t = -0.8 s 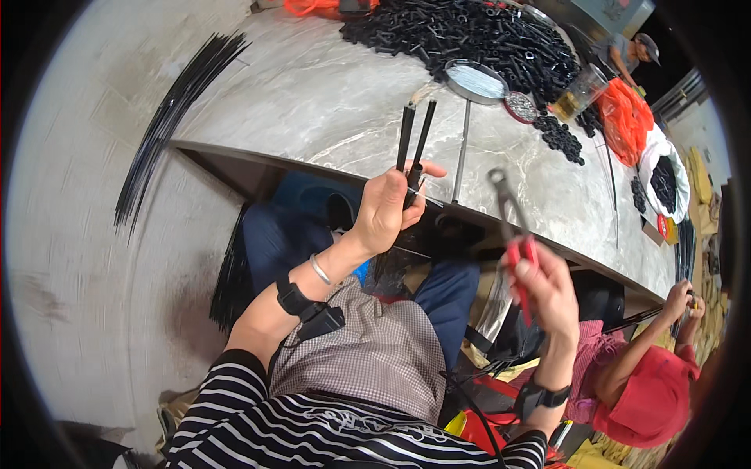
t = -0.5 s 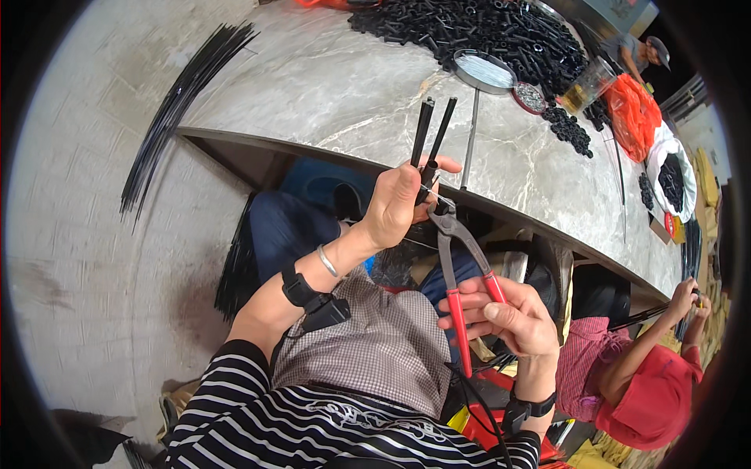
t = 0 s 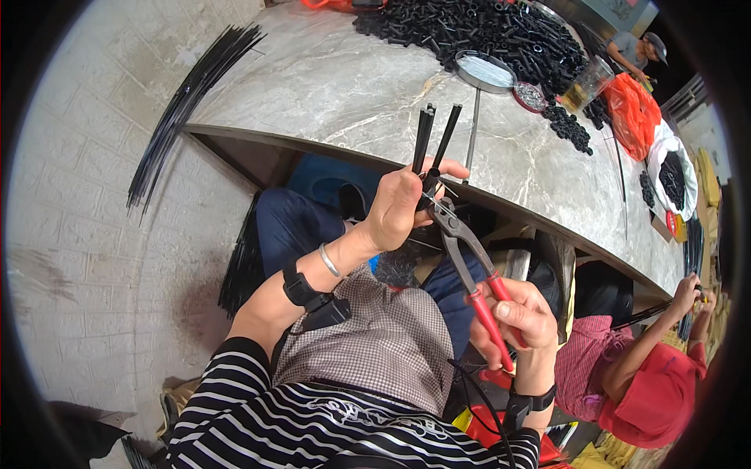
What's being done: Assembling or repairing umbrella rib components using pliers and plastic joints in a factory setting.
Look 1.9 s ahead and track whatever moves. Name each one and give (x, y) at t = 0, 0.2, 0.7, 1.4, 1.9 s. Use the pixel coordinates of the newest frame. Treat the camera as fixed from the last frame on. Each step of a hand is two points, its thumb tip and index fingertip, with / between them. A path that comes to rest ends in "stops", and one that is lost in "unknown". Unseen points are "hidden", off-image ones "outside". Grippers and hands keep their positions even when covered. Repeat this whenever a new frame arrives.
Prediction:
black umbrella rib assembly: (429, 161) (441, 169) (439, 186) (443, 178) (436, 180)
left hand: (408, 176)/(458, 172) (422, 192)/(462, 177) (426, 198)/(462, 197) (424, 193)/(465, 195) (417, 187)/(462, 212)
right hand: (510, 308)/(471, 302) (506, 302)/(482, 300) (486, 297)/(499, 266) (487, 302)/(492, 272) (474, 340)/(479, 336)

